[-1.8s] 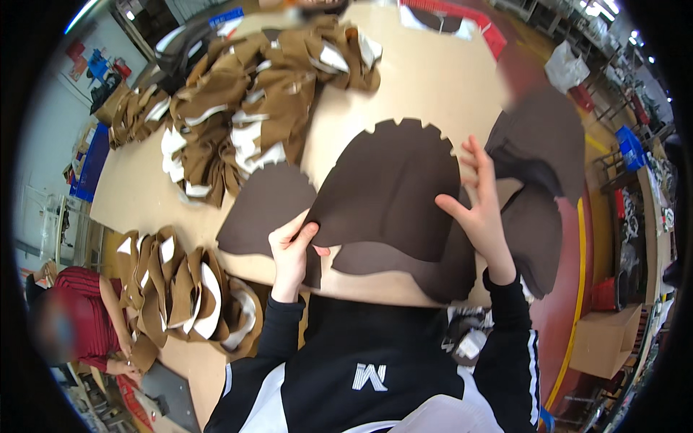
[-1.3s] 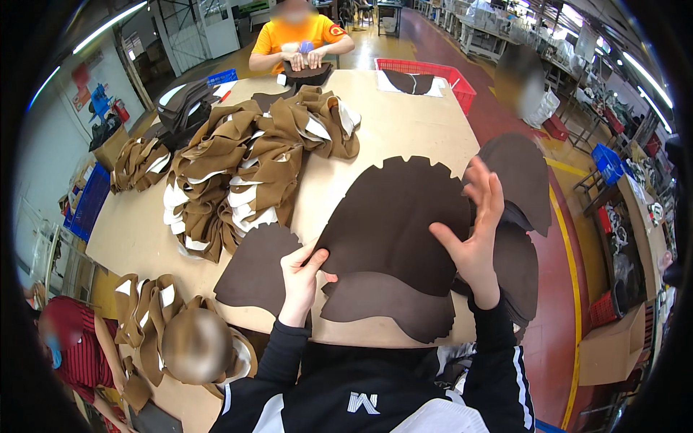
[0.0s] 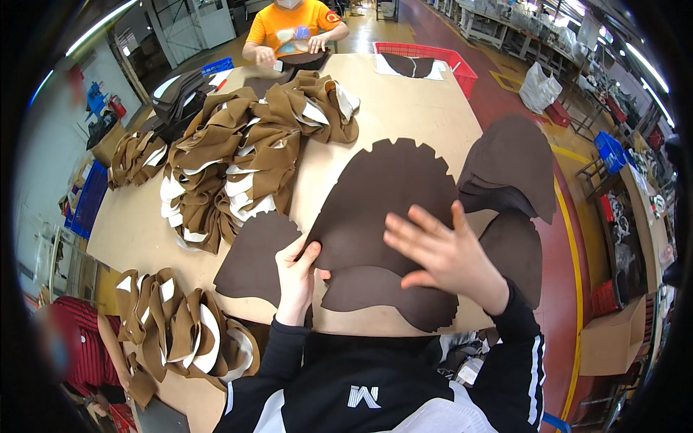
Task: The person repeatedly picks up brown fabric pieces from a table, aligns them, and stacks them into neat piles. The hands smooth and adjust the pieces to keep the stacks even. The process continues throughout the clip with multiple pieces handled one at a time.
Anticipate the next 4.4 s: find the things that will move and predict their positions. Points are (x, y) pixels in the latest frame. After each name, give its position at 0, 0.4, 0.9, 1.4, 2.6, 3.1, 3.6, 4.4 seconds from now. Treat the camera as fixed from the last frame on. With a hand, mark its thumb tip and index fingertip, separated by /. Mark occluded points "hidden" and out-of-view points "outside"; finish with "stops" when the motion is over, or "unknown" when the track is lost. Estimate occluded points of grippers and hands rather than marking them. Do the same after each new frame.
dark brown notched fabric piece: (384, 208) (422, 230) (561, 313) hidden hidden hidden hidden hidden
dark brown notched fabric piece: (384, 293) (384, 293) (384, 293) (384, 293) (384, 293) (384, 293) (394, 259) (395, 262)
left hand: (316, 243)/(321, 226) (336, 258)/(340, 236) (267, 238)/(265, 221) (221, 280)/(209, 267) (341, 291)/(332, 269) (340, 285)/(335, 263) (335, 286)/(332, 266) (333, 285)/(330, 264)
right hand: (402, 283)/(390, 234) (447, 275)/(471, 230) (550, 331)/(557, 331) (538, 334)/(546, 330) (402, 332)/(387, 297) (378, 349)/(365, 308) (384, 280)/(366, 264) (419, 223)/(406, 200)

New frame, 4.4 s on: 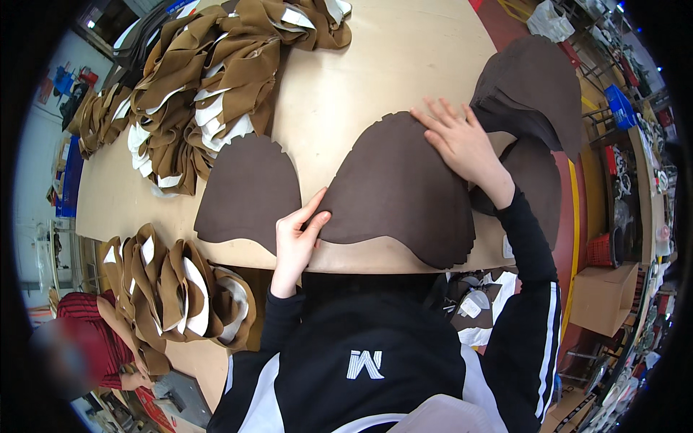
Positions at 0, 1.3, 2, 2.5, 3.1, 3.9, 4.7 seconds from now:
dark brown notched fabric piece: (401, 186) (252, 194) (252, 194) (252, 194) (252, 194) hidden hidden
dark brown notched fabric piece: hidden (399, 196) (391, 201) (404, 192) (338, 192) (252, 186) hidden
dark brown notched fabric piece: hidden hidden hidden hidden (427, 199) (405, 200) (249, 189)
left hand: (329, 215)/(324, 190) (334, 214)/(321, 195) (333, 219)/(319, 198) (321, 214)/(314, 203) (257, 206)/(256, 196) (344, 220)/(321, 194) (191, 194)/(192, 182)
right hand: (429, 142)/(414, 113) (434, 144)/(438, 119) (397, 208)/(398, 148) (372, 306)/(344, 282) (440, 150)/(435, 119) (417, 141)/(417, 111) (357, 245)/(337, 227)

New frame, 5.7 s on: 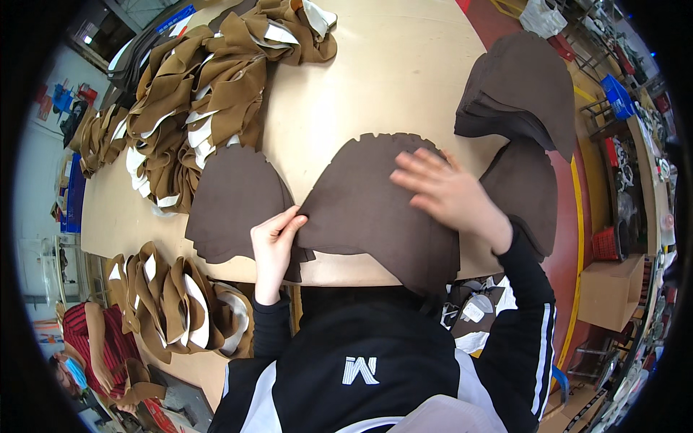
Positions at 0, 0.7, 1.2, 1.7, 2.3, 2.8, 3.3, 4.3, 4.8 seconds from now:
dark brown notched fabric piece: (377, 204) (248, 197) (248, 197) hidden hidden hidden hidden hidden hidden
dark brown notched fabric piece: hidden (390, 211) (322, 199) (254, 191) hidden hidden hidden hidden hidden
dark brown notched fabric piece: hidden hidden (415, 173) (415, 173) (263, 187) (253, 190) stops
dark brown notched fabric piece: hidden hidden hidden hidden (398, 195) (396, 201) (387, 209) (394, 200) (391, 206)
left hand: (298, 217)/(292, 206) (342, 244)/(326, 210) (254, 209)/(248, 196) (340, 237)/(316, 199) (212, 209)/(199, 196) (339, 221)/(325, 206) (330, 224)/(321, 211) (315, 234)/(305, 231) (320, 247)/(307, 221)
right hand: (414, 202)/(396, 174) (400, 186)/(382, 160) (389, 247)/(361, 223) (400, 164)/(382, 142) (379, 266)/(354, 252) (413, 138)/(402, 123) (388, 189)/(392, 140) (388, 288)/(370, 257) (422, 207)/(447, 179)

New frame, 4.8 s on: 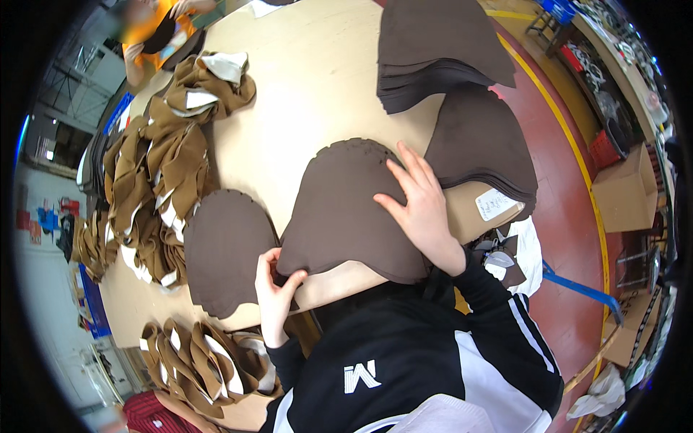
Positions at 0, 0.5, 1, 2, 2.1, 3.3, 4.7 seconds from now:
dark brown notched fabric piece: (349, 211) (364, 193) (538, 184) hidden hidden hidden hidden
dark brown notched fabric piece: hidden hidden (342, 210) (360, 214) (361, 214) (334, 216) (227, 248)
left hand: (305, 271)/(285, 252) (294, 271)/(276, 244) (276, 254)/(273, 245) (299, 261)/(291, 244) (299, 260)/(291, 243) (263, 266)/(255, 254) (290, 250)/(285, 239)
right hand: (380, 199)/(393, 162) (406, 185)/(419, 154) (547, 209)/(554, 210) (359, 242)/(330, 232) (358, 225)/(330, 214) (363, 144)/(344, 115) (349, 196)/(338, 148)

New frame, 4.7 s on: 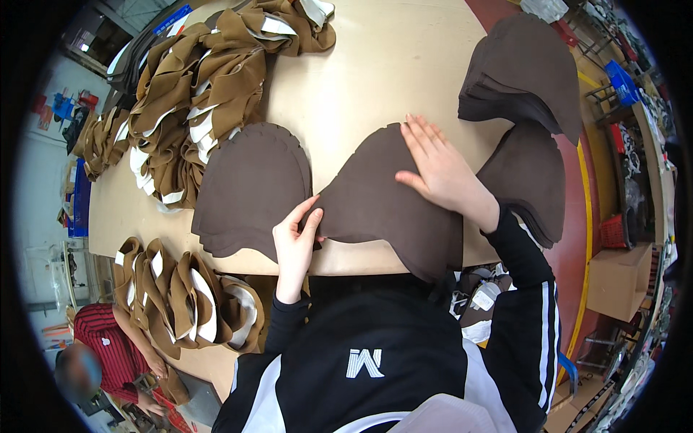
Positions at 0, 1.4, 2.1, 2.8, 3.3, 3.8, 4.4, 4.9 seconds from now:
dark brown notched fabric piece: (390, 197) (463, 184) hidden hidden hidden hidden hidden hidden
dark brown notched fabric piece: hidden hidden (390, 191) (400, 187) (401, 191) (398, 187) (396, 198) (596, 237)
left hand: (319, 211)/(316, 197) (322, 203)/(309, 174) (311, 213)/(303, 194) (322, 209)/(322, 199) (325, 207)/(324, 196) (318, 209)/(317, 196) (307, 222)/(308, 209) (330, 198)/(309, 160)
right hand: (398, 178)/(405, 129) (518, 207)/(532, 186) (538, 260)/(540, 261) (372, 250)/(345, 236) (430, 131)/(429, 94) (383, 252)/(360, 208) (417, 243)/(440, 199) (591, 260)/(598, 259)

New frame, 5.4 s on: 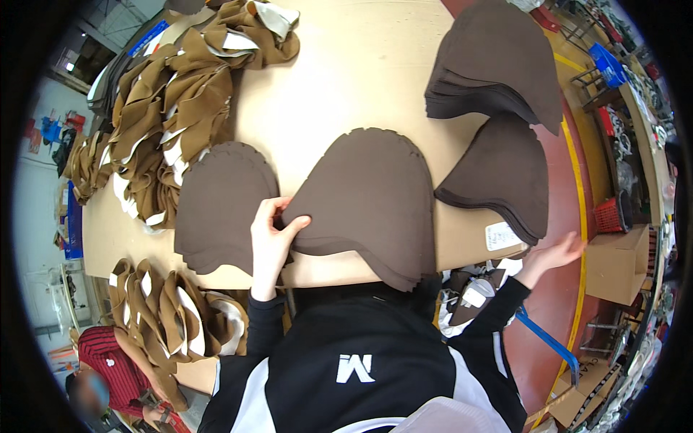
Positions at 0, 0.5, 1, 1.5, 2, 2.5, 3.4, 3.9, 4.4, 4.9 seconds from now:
dark brown notched fabric piece: (366, 197) (368, 201) (366, 204) (376, 195) (345, 95) (341, 101) (341, 101) hidden hidden hidden
dark brown notched fabric piece: hidden hidden hidden hidden (362, 188) (364, 198) (369, 194) (328, 99) stops
left hand: (305, 219)/(291, 202) (304, 220)/(305, 213) (305, 222)/(305, 214) (305, 228)/(303, 210) (280, 139)/(264, 116) (316, 235)/(300, 211) (294, 219)/(298, 211) (299, 173)/(287, 149) (323, 238)/(304, 197) (318, 229)/(307, 199)
right hand: (571, 235)/(583, 240) (353, 219)/(347, 157) (369, 228)/(343, 180) (371, 305)/(346, 258) (375, 263)/(352, 223) (360, 250)/(347, 192) (366, 314)/(343, 282) (385, 190)/(382, 144) (363, 304)/(335, 259) (382, 148)/(381, 106)

